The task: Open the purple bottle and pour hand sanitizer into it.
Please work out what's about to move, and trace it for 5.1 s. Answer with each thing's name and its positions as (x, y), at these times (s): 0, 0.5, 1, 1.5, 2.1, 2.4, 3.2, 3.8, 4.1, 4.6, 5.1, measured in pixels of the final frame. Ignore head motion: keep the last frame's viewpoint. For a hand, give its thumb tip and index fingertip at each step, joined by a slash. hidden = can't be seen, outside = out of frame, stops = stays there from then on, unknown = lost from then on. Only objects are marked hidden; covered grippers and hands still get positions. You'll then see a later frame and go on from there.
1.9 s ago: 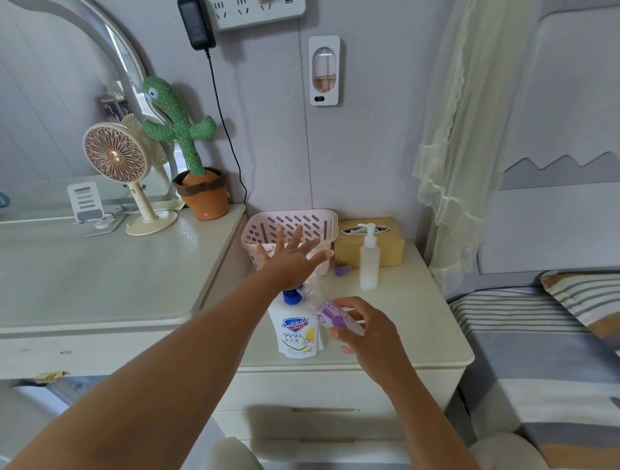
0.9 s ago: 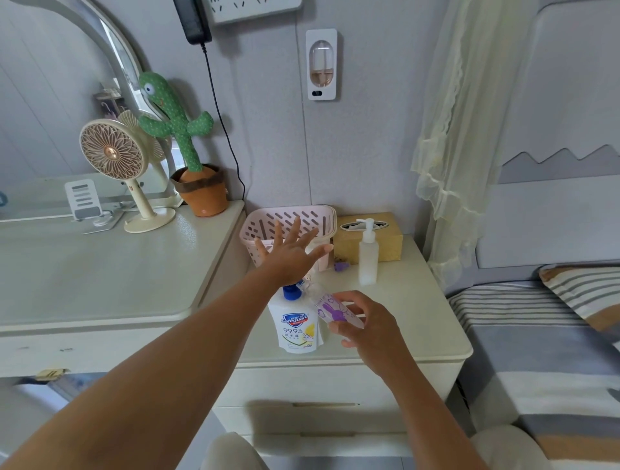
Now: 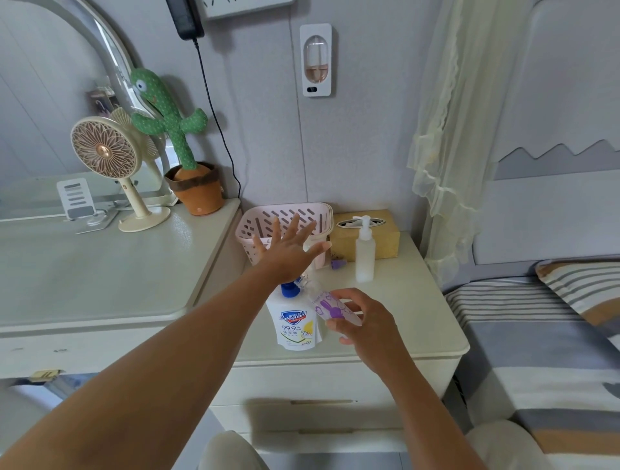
left hand: (327, 243)/(313, 221) (327, 243)/(314, 225) (327, 245)/(315, 228) (323, 246)/(312, 231) stops

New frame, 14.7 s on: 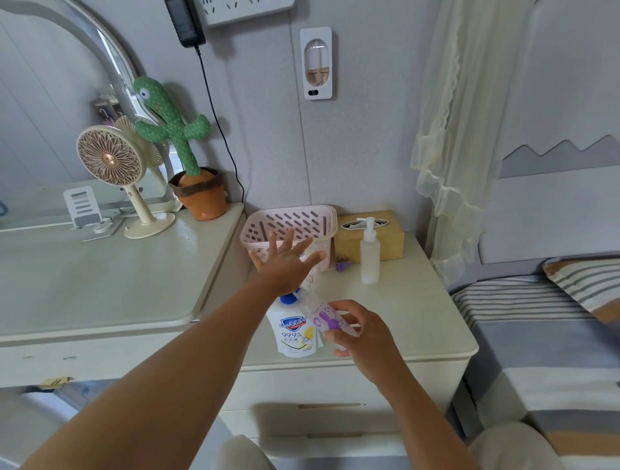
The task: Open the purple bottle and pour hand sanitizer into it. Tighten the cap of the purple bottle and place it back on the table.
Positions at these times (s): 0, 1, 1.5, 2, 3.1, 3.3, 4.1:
small clear bottle with purple label: (326, 317) (326, 313) (326, 313) (324, 312) (317, 304) (320, 298) (368, 292)
white Safeguard bottle with blue pump: (294, 327) (294, 326) (293, 326) (293, 325) (289, 317) (285, 309) (279, 299)
left hand: (323, 252)/(312, 236) (322, 248)/(312, 231) (323, 247)/(312, 228) (321, 246)/(311, 228) (313, 233)/(304, 219) (306, 225)/(297, 213) (361, 263)/(351, 258)
right hand: (325, 329)/(326, 306) (324, 325)/(327, 303) (323, 324)/(328, 303) (320, 323)/(325, 301) (315, 317)/(317, 295) (316, 309)/(321, 289) (363, 305)/(376, 282)

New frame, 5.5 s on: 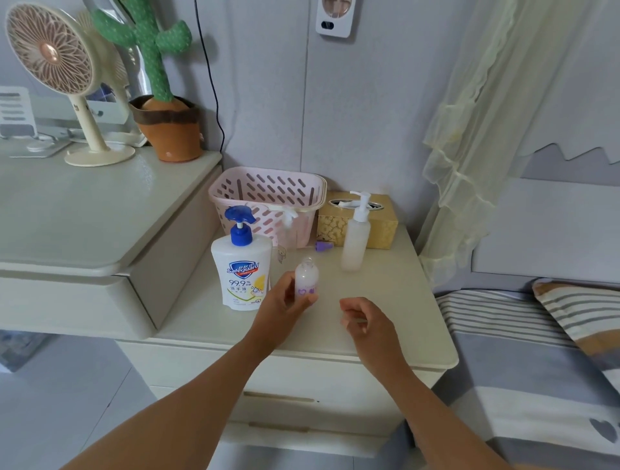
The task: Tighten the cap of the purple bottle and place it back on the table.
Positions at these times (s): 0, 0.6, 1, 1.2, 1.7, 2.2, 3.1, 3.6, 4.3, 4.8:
purple spray cap with tube: (323, 246) (323, 246) (316, 246) (320, 251) (330, 270) (344, 296) (347, 209) (316, 245) (310, 256) (310, 258)
right hand: (345, 319)/(340, 303) (315, 267)/(314, 242) (306, 271)/(310, 242) (309, 270)/(307, 249) (326, 276)/(320, 265) (333, 299)/(333, 285) (340, 212)/(339, 211) (309, 250)/(310, 247) (293, 268)/(307, 252) (294, 269)/(309, 253)

